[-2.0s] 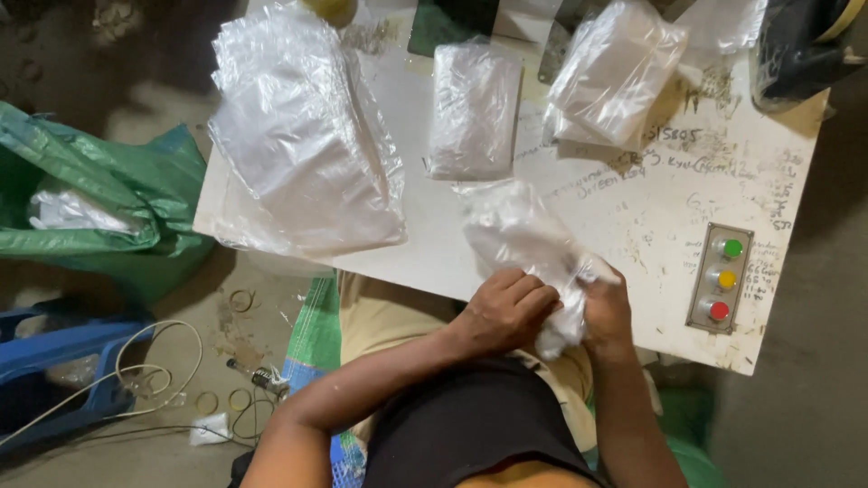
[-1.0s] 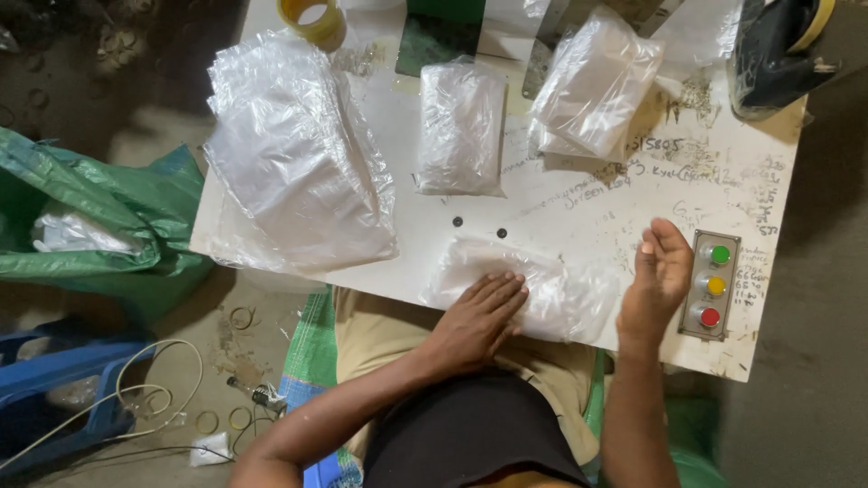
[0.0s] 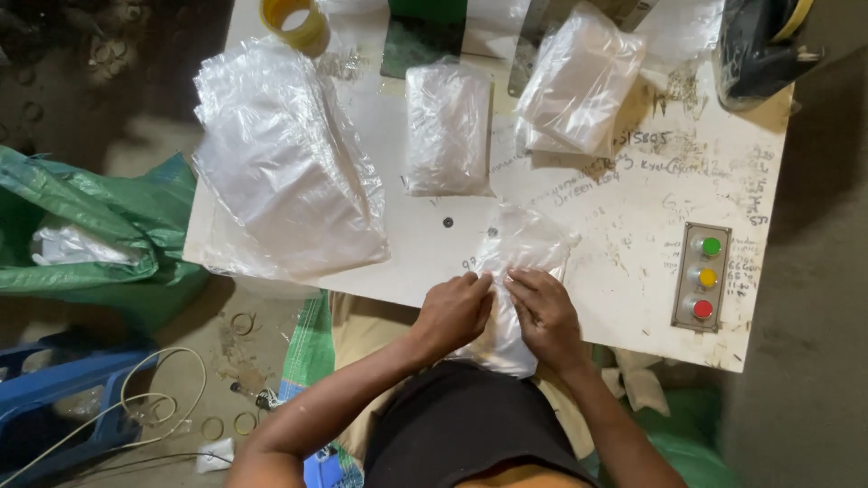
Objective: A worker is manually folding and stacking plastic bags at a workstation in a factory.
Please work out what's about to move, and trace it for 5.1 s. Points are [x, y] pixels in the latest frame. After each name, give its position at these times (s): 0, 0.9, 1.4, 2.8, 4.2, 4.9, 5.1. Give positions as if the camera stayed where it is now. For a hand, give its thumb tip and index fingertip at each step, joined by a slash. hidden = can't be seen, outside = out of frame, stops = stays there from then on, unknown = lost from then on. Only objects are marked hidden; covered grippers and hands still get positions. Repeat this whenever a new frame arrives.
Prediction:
folded packet of clear plastic bags: [513, 296] [498, 330] [493, 332] [479, 272] [484, 174] stops
bundle of clear plastic bags: hidden hidden hidden hidden outside [716, 3] [691, 113]
left hand: [491, 298]/[490, 279] [511, 299]/[510, 280] [502, 297]/[498, 273] [467, 272]/[459, 266] outside/[348, 19] outside [341, 29]/[337, 43]
right hand: [506, 294]/[504, 283] [516, 300]/[521, 275] [509, 302]/[522, 292] [826, 208]/[816, 199] [736, 19]/[714, 63] [715, 51]/[754, 34] [710, 181]/[721, 126]

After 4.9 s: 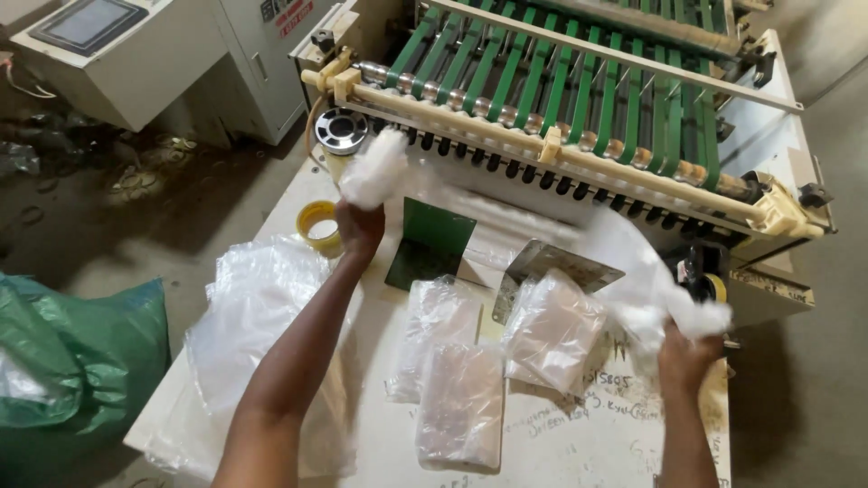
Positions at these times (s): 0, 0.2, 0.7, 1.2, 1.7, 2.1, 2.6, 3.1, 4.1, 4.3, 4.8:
bundle of clear plastic bags: [377, 169] [383, 235] outside [487, 482] outside outside outside outside outside stops
bundle of clear plastic bags: [651, 285] [641, 372] [627, 442] [627, 442] [627, 442] [627, 442] [627, 442] [627, 442] outside outside outside
left hand: [381, 199]/[366, 201] [359, 259]/[353, 269] outside [487, 480]/[477, 457] outside outside/[447, 463] outside outside/[417, 481] outside/[478, 476] outside outside
right hand: [655, 316]/[683, 310] [665, 439]/[668, 386] outside/[494, 470] [519, 461]/[514, 443] outside outside outside outside outside/[614, 451] outside outside

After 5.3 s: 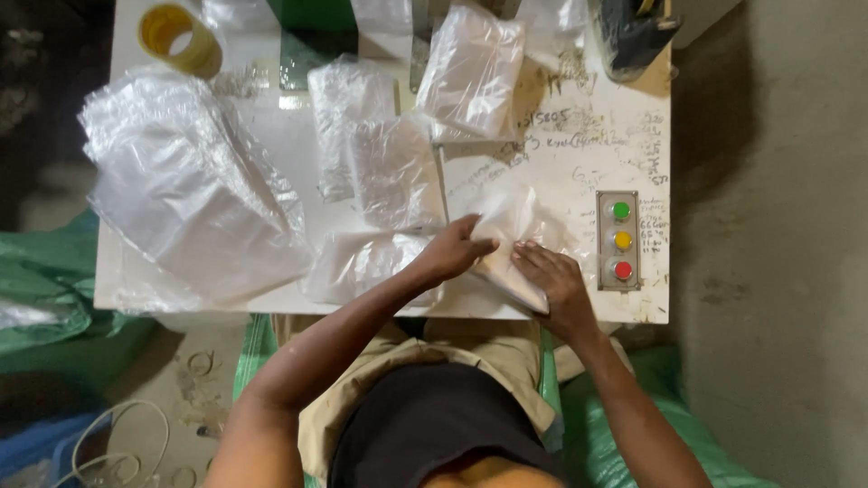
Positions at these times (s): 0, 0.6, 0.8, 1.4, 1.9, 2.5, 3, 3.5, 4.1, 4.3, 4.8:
bundle of clear plastic bags: [369, 268] [335, 274] [387, 274] [392, 270] [458, 263] [456, 285] [570, 257] [494, 306] [532, 286] [629, 271] [473, 302]
bundle of clear plastic bags: [518, 247] [419, 292] [374, 288] hidden hidden hidden hidden hidden hidden hidden hidden
single clear plastic bag: hidden hidden hidden hidden [174, 243] [189, 244] [377, 258] [430, 265] [458, 302] [454, 277] [463, 266]
left hand: [497, 251]/[492, 232] [408, 298]/[406, 302] [351, 304]/[353, 288] [363, 291]/[339, 277] [327, 295]/[307, 275] [253, 257]/[238, 255] [366, 242]/[380, 231] [413, 277]/[412, 256] [438, 278]/[436, 289] [425, 275]/[431, 260] [433, 275]/[436, 250]
right hand: [509, 299]/[513, 260] [459, 325]/[453, 300] [400, 303]/[401, 279] [376, 294]/[387, 245] [464, 299]/[468, 276] [464, 312]/[465, 284] [563, 280]/[573, 281] [501, 345]/[487, 310] [507, 325]/[517, 277] [502, 331]/[509, 284] [465, 340]/[462, 291]

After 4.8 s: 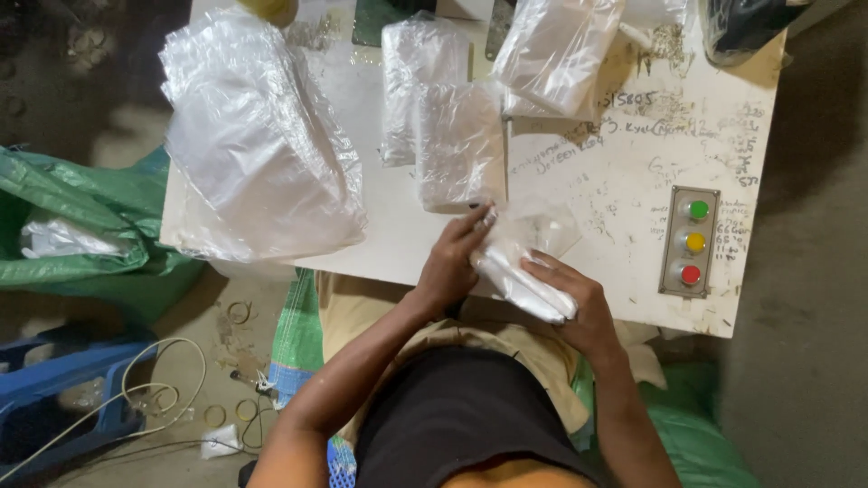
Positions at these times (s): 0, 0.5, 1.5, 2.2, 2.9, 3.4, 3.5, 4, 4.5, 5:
bundle of clear plastic bags: [523, 278] [580, 249] [580, 250] [565, 262] [539, 310] [528, 325] [527, 321] [460, 229] [452, 224] [478, 242]
single clear plastic bag: [529, 237] [580, 201] [594, 246] [574, 251] hidden hidden hidden hidden hidden hidden
left hand: [489, 244]/[497, 218] [544, 257]/[543, 260] [560, 326]/[568, 276] [549, 273]/[555, 236] [550, 265]/[550, 248] [542, 277]/[536, 267] [542, 286]/[535, 268] [464, 255]/[462, 236] [475, 254]/[473, 240] [502, 253]/[499, 246]
right hand: [517, 314]/[520, 264] [582, 266]/[595, 242] [655, 219]/[664, 212] [567, 235]/[599, 202] [564, 270]/[565, 247] [548, 278]/[557, 284] [550, 280]/[557, 294] outside [747, 92]/[736, 90] [516, 238]/[514, 274]

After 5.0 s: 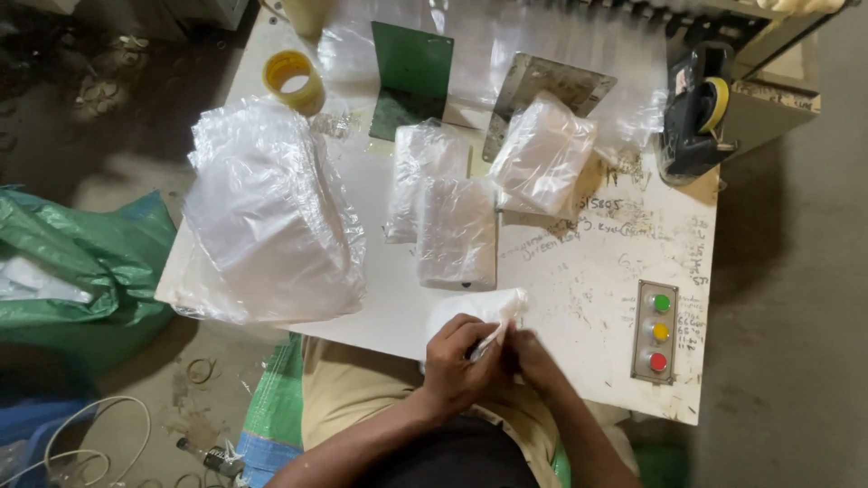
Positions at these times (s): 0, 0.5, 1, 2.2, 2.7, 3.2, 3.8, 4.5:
bundle of clear plastic bags: [475, 323] [488, 154] [461, 161] stops
bundle of clear plastic bags: [393, 41] [393, 41] hidden [388, 20] [242, 118] [384, 338] [514, 328] [536, 358]
bundle of clear plastic bags: [597, 61] [597, 61] [597, 61] [587, 72] [638, 189] [614, 233] [634, 241] [634, 241]
left hand: [500, 336]/[497, 329] [453, 467]/[471, 396] unknown
right hand: [508, 320]/[504, 353] [483, 198]/[528, 143] [561, 181]/[576, 158] [612, 108]/[626, 110] [609, 299]/[611, 246] [609, 124]/[610, 118] [596, 328]/[559, 328] [564, 372]/[614, 326]

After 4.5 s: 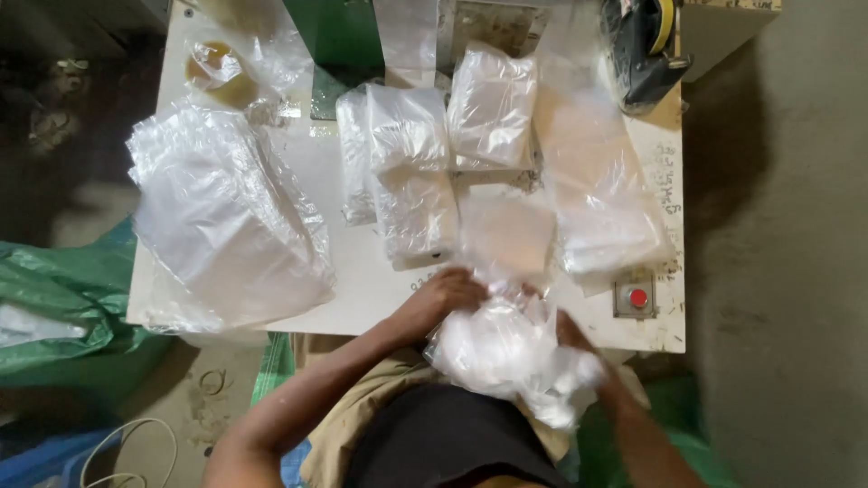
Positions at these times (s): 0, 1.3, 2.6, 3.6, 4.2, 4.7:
bundle of clear plastic bags: [506, 319] [497, 287] [507, 301] [538, 288] [555, 244] [482, 292]
single clear plastic bag: hidden [220, 247] [467, 279] [513, 276] [558, 257] [514, 314]
left hand: [480, 310]/[480, 312] [406, 282]/[403, 261] [449, 279]/[447, 282] [484, 301]/[499, 283] [550, 355]/[557, 346] [507, 309]/[521, 280]
right hand: [538, 329]/[584, 275] [498, 299]/[499, 270] [533, 335]/[524, 295] [549, 308]/[548, 283] [581, 278]/[552, 287] [519, 268]/[503, 253]

